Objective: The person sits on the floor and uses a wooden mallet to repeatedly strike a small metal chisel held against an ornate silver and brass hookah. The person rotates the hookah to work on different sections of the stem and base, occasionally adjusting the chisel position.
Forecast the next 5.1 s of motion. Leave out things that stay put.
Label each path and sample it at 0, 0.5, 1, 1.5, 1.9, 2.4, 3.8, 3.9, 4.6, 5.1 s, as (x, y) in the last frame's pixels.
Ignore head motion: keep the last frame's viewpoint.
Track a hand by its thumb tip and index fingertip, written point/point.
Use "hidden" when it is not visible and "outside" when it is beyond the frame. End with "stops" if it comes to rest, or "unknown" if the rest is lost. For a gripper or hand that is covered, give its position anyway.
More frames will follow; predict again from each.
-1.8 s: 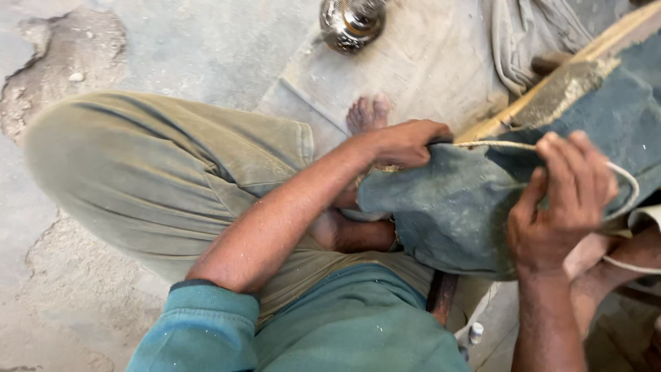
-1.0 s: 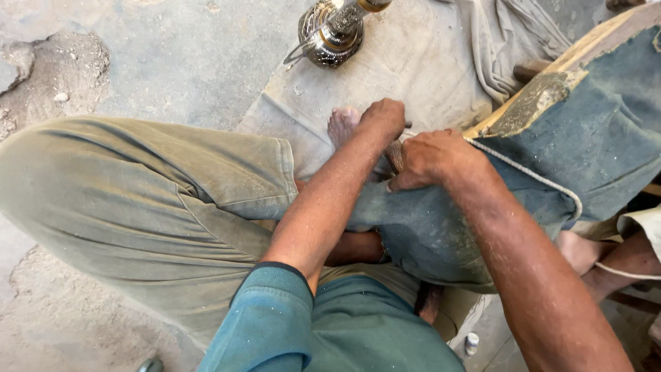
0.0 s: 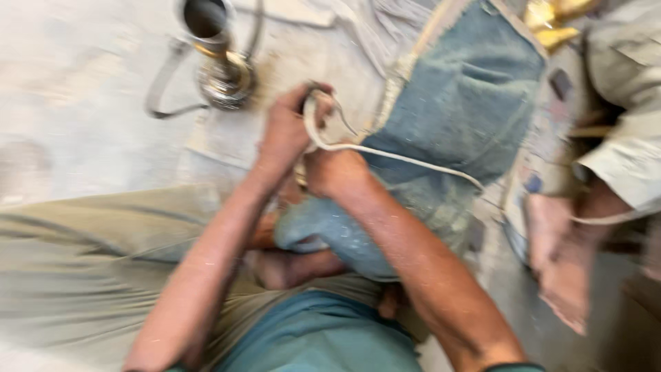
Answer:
ornate silver and brass hookah (spouted vessel): (219, 60) (219, 60) (278, 79) (392, 292) (363, 259) (368, 258) (380, 260) (377, 257) (407, 271) (396, 245)
small metal chisel: (323, 124) (297, 133) (210, 164) (455, 184) (483, 196) (532, 160) hidden hidden hidden (481, 69)
white rope: (387, 155) (426, 208) (434, 153) (434, 153) (457, 192) (490, 166) (370, 140) (370, 139) (433, 161) (404, 146)
blue-green cloth: (439, 150) (468, 137) (468, 137) (468, 137) (468, 137) (468, 137) (468, 137) (468, 137) (468, 137) (486, 113)
left hand: (336, 98)/(337, 88) (234, 58)/(215, 29) (293, 117)/(248, 133) (495, 220)/(450, 212) (496, 201)/(498, 184) (522, 172)/(523, 167) (274, 127)/(291, 124) (278, 104)/(295, 94) (448, 135)/(466, 122) (498, 87)/(474, 67)
right hand: (315, 172)/(316, 160) (408, 201)/(411, 182) (506, 222)/(512, 180) (436, 308)/(422, 290) (412, 286)/(401, 280) (407, 291)/(400, 285) (425, 285)/(406, 280) (423, 282)/(404, 278) (450, 283)/(429, 280) (414, 286)/(400, 279)

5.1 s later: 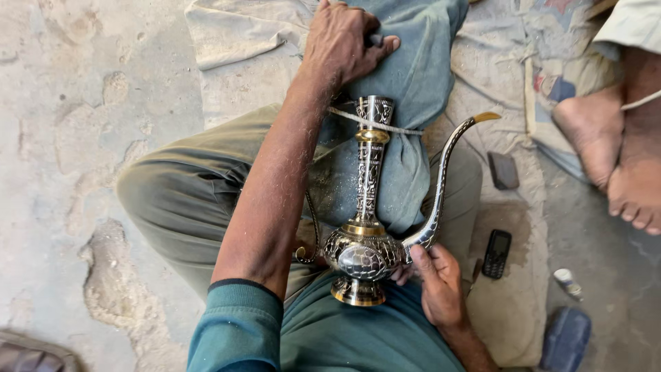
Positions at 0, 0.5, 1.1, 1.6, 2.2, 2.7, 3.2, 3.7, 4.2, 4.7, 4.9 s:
ornate silver and brass hookah (spouted vessel): (366, 219) (361, 241) (351, 240) stops
small metal chisel: (375, 41) (374, 70) (310, 166) (323, 163) (343, 161) (400, 155) (404, 153) (397, 160) (389, 161) (392, 161) (388, 166)
wooden mallet stick: hidden hidden hidden hidden (470, 222) (530, 228) (468, 184) (458, 187) (451, 170) (508, 178) (441, 186)
blue-green cloth: (403, 72) (391, 99) (372, 125) stops
left hand: (395, 47)/(372, 43) (384, 73)/(379, 57) (313, 192)/(314, 168) (327, 185)/(326, 157) (347, 187)/(345, 153) (389, 177)/(397, 147) (398, 173)/(398, 153) (389, 181)/(397, 150) (385, 178)/(390, 150) (385, 181)/(394, 151) (385, 180)/(391, 156)
right hand: (416, 255)/(404, 254) (405, 273)/(397, 263) (373, 187)/(374, 172) (352, 180)/(355, 166) (434, 243)/(434, 230) (488, 243)/(508, 215) (485, 227)/(493, 197) (496, 222)/(499, 191) (486, 221)/(489, 195) (481, 217)/(491, 196) (483, 221)/(491, 190)

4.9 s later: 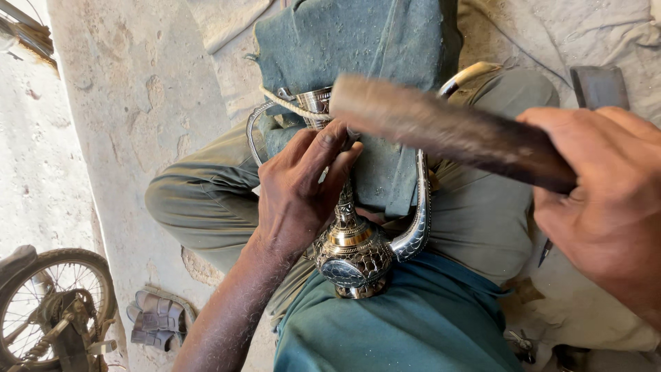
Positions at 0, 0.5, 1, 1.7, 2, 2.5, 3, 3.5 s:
small metal chisel: (352, 133) (356, 126) (360, 122) (308, 125) (317, 128) (332, 121) (337, 124) (343, 124)
wooden mallet stick: (452, 131) (485, 92) (503, 91) (558, 91) (477, 61) (368, 14) (300, 81) (322, 72)
left hand: (357, 152)/(349, 121) (358, 152)/(349, 111) (359, 152)/(353, 108) (335, 146)/(310, 112) (341, 144)/(312, 109) (345, 143)/(324, 116) (350, 140)/(332, 111) (350, 144)/(335, 115)
right hand: (536, 172)/(542, 121) (533, 164)/(533, 135) (549, 180)/(553, 127) (506, 193)/(534, 168) (536, 129)/(556, 90) (469, 103)/(439, 46) (438, 112)/(391, 35) (469, 119)/(430, 57)

